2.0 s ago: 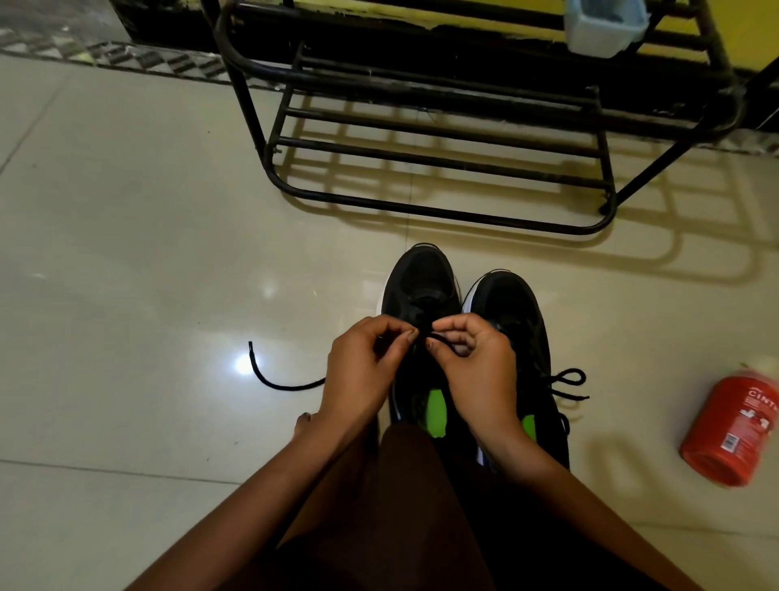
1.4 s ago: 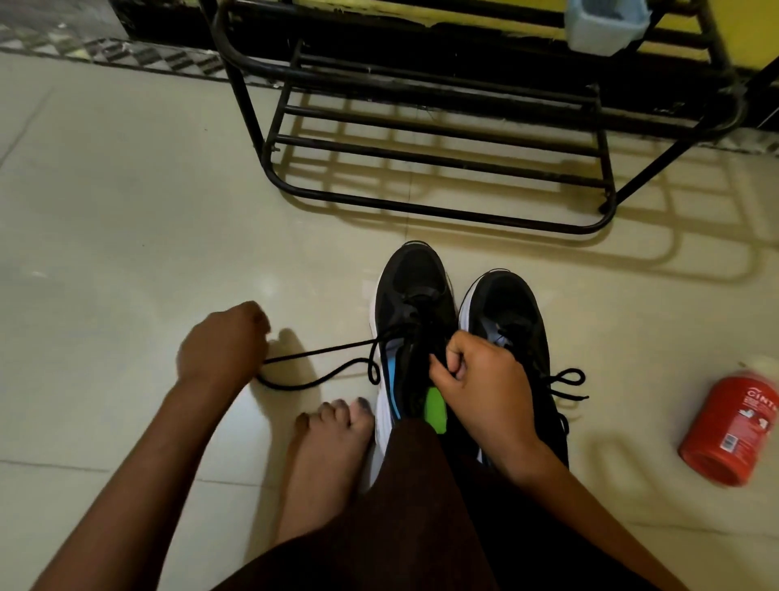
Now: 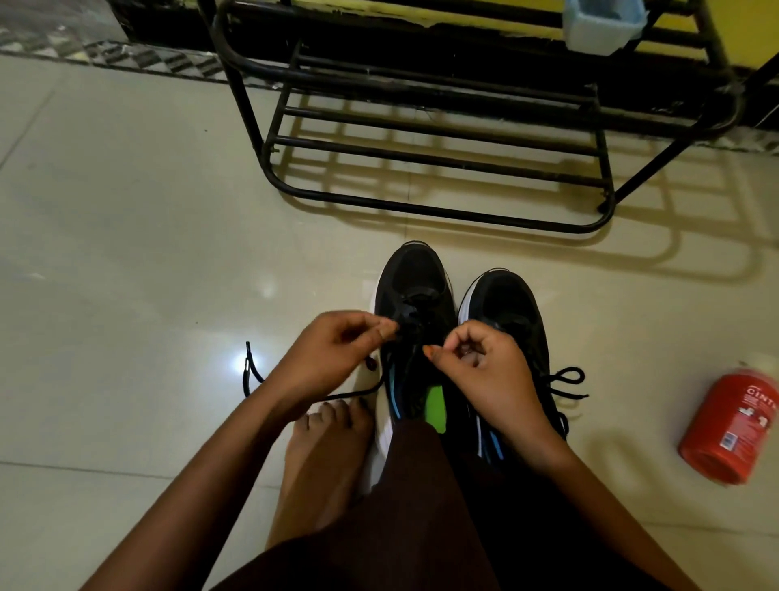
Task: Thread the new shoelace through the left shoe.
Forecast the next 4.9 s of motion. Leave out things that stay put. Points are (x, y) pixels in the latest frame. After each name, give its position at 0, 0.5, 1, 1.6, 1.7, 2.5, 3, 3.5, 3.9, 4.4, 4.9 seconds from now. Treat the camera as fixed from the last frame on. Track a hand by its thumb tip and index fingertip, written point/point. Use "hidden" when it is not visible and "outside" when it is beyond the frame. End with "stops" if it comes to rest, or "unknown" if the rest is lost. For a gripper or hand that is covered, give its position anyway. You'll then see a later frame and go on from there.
black sneaker with green insole: (416, 341) (416, 341) (416, 341) (416, 341) (424, 355) (424, 345) (426, 343) (425, 343) (429, 345) (420, 345) (416, 343)
black shoelace: (396, 334) (388, 335) (403, 331) (431, 336) (434, 332) (446, 333) (452, 336) (447, 335) (445, 334) (427, 334) (415, 333)
left hand: (390, 324)/(404, 324) (356, 282)/(366, 256) (307, 296)/(339, 286) (437, 337)/(444, 328) (428, 327)/(435, 322) (432, 351)/(430, 360) (437, 320)/(436, 327) (426, 317)/(428, 320) (438, 319)/(440, 316) (436, 360)/(370, 307) (431, 359)/(380, 338)
right hand: (424, 345)/(442, 356) (398, 346)/(387, 377) (479, 316)/(484, 342) (434, 336)/(438, 336) (425, 345)/(429, 333) (458, 335)/(440, 329) (451, 337)/(447, 317) (451, 340)/(438, 324) (458, 330)/(439, 330) (599, 301)/(619, 312) (436, 338)/(437, 345)

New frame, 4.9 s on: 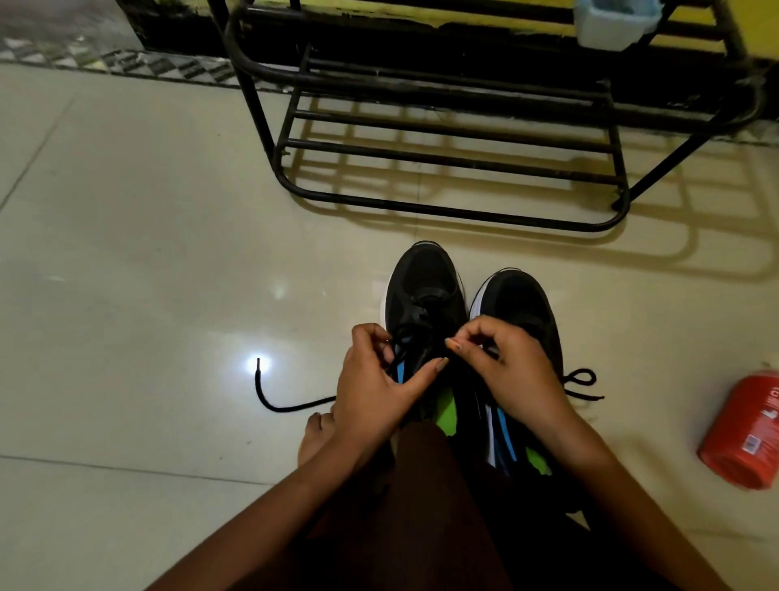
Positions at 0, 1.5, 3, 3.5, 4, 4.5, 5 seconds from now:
black shoelace: (426, 334) (437, 332) (427, 346) (430, 340) (430, 340) (398, 329) (400, 330)
left hand: (442, 359)/(392, 339) (421, 334)/(419, 328) (419, 347)/(424, 338) (421, 341)/(427, 329) (425, 334)/(432, 336) (307, 316)/(313, 305) (383, 337)/(380, 339)
right hand: (447, 339)/(448, 345) (474, 335)/(465, 324) (430, 350)/(429, 356) (430, 347)/(424, 354) (435, 344)/(432, 335) (449, 353)/(476, 358) (449, 352)/(482, 378)

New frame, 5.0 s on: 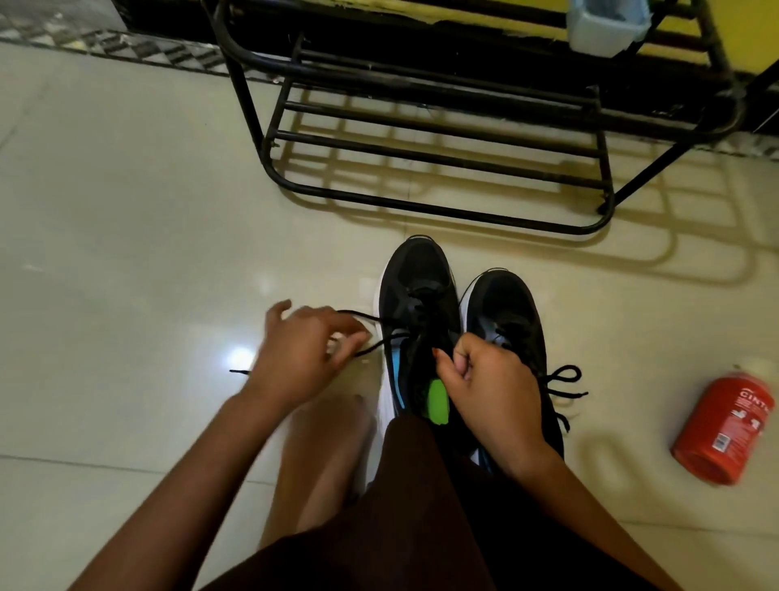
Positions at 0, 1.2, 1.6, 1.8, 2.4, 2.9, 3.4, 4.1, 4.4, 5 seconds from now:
black shoelace: (387, 327) (392, 326) (393, 331) (396, 331) (435, 353) (438, 331) (449, 340) stops
left hand: (370, 333)/(367, 335) (380, 266)/(401, 257) (335, 269)/(360, 257) (349, 287)/(382, 284) (437, 366)/(449, 345) (428, 326)/(430, 321) (441, 335)/(439, 333) (438, 335)/(435, 338) (444, 335)/(431, 340) (441, 340)/(422, 314)
right hand: (435, 350)/(468, 376) (410, 344)/(414, 330) (435, 347)/(422, 364) (435, 355)/(429, 358) (430, 359)/(441, 363) (440, 345)/(443, 332) (444, 346)/(449, 342) (449, 347)/(447, 337) (457, 330)/(443, 331) (472, 326)/(458, 331)

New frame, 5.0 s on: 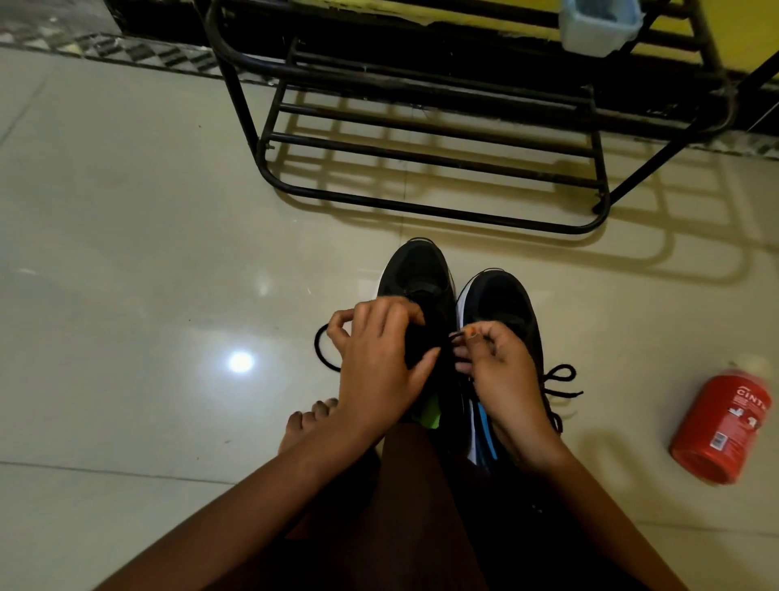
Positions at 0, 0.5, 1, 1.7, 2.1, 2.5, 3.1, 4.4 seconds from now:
black shoelace: (444, 336) (443, 343) (432, 338) (411, 340) (422, 338) (423, 341) (420, 341) (576, 208)
left hand: (436, 341)/(418, 315) (435, 344)/(386, 288) (427, 353)/(397, 349) (309, 292)/(324, 317) (422, 349)/(403, 349) (404, 339)/(393, 353) (387, 251)/(390, 263) unknown
right hand: (468, 327)/(454, 331) (735, 311)/(720, 297) (482, 328)/(471, 334) (451, 344)/(442, 347) (456, 338)/(452, 353) (464, 342)/(454, 357) (512, 283)/(486, 282) (633, 92)/(590, 86)

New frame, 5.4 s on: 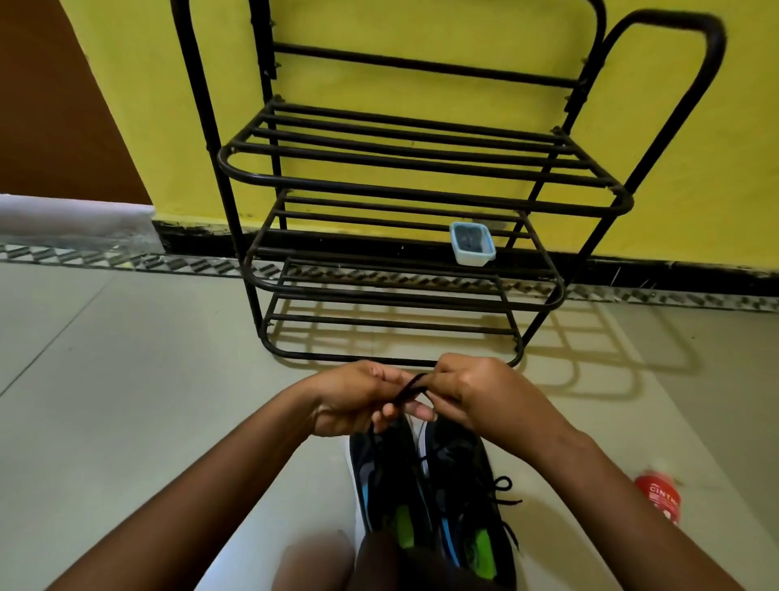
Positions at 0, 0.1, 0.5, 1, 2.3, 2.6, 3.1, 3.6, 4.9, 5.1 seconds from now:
black shoelace: (411, 390) (408, 388) (410, 379) (390, 433) (390, 463) (396, 462) (383, 468) (415, 463) (390, 466) (393, 462)
left hand: (411, 385)/(437, 395) (410, 390)/(435, 393) (402, 373)/(418, 370) (258, 383)/(235, 373) (348, 481)/(361, 471) (361, 441)/(362, 465) (396, 445)/(402, 456) (415, 474)/(419, 474) (338, 457)/(328, 457) (347, 459)/(346, 458)
right hand: (424, 395)/(413, 387) (424, 395)/(415, 385) (422, 382)/(409, 376) (511, 393)/(504, 388) (420, 469)/(419, 481) (434, 454)/(428, 447) (397, 477)/(387, 483) (425, 449)/(430, 450) (459, 471)/(447, 469) (458, 477)/(446, 466)

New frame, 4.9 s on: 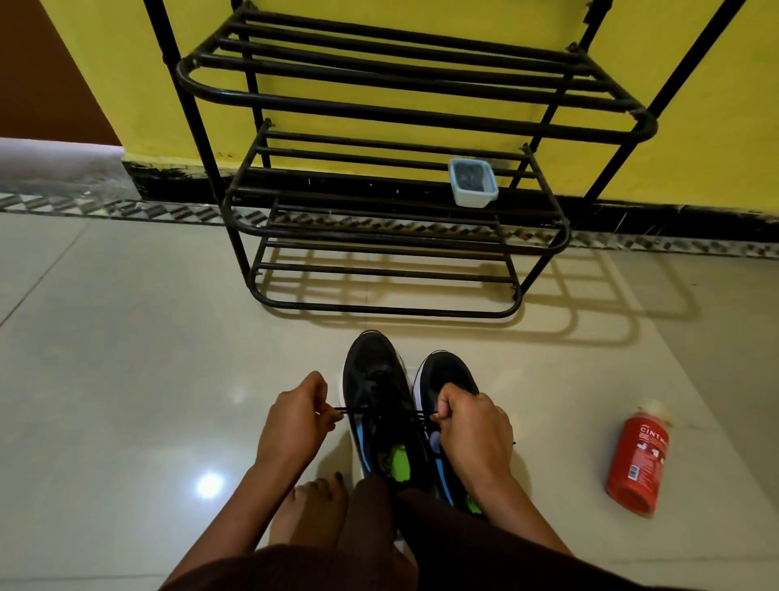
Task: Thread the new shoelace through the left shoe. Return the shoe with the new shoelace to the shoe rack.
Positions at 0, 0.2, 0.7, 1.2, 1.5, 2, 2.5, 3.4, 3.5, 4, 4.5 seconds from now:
black sneaker with green insole: (382, 417) (382, 417) (386, 416) (393, 413) (395, 411) (436, 381) outside outside outside outside outside
black sneaker with green insole: (449, 426) (449, 426) (459, 432) (466, 420) (472, 421) (576, 408) hidden outside outside outside outside
black shoelace: (385, 412) (388, 408) (387, 401) (391, 398) (394, 400) (423, 360) (495, 42) outside outside outside outside
left hand: (332, 404)/(322, 405) (341, 406)/(340, 405) (395, 458)/(367, 401) (393, 452)/(364, 395) (386, 459)/(377, 441) (402, 431)/(406, 373) (451, 188)/(467, 132) (485, 38)/outside (474, 46)/outside (464, 36)/outside (500, 2)/outside
right hand: (454, 416)/(442, 414) (453, 422)/(441, 411) (487, 487)/(483, 425) (486, 442)/(478, 409) (479, 474)/(476, 461) (525, 472)/(518, 424) (691, 238)/(685, 191) (543, 39)/outside (558, 40)/outside (564, 16)/outside (559, 39)/outside

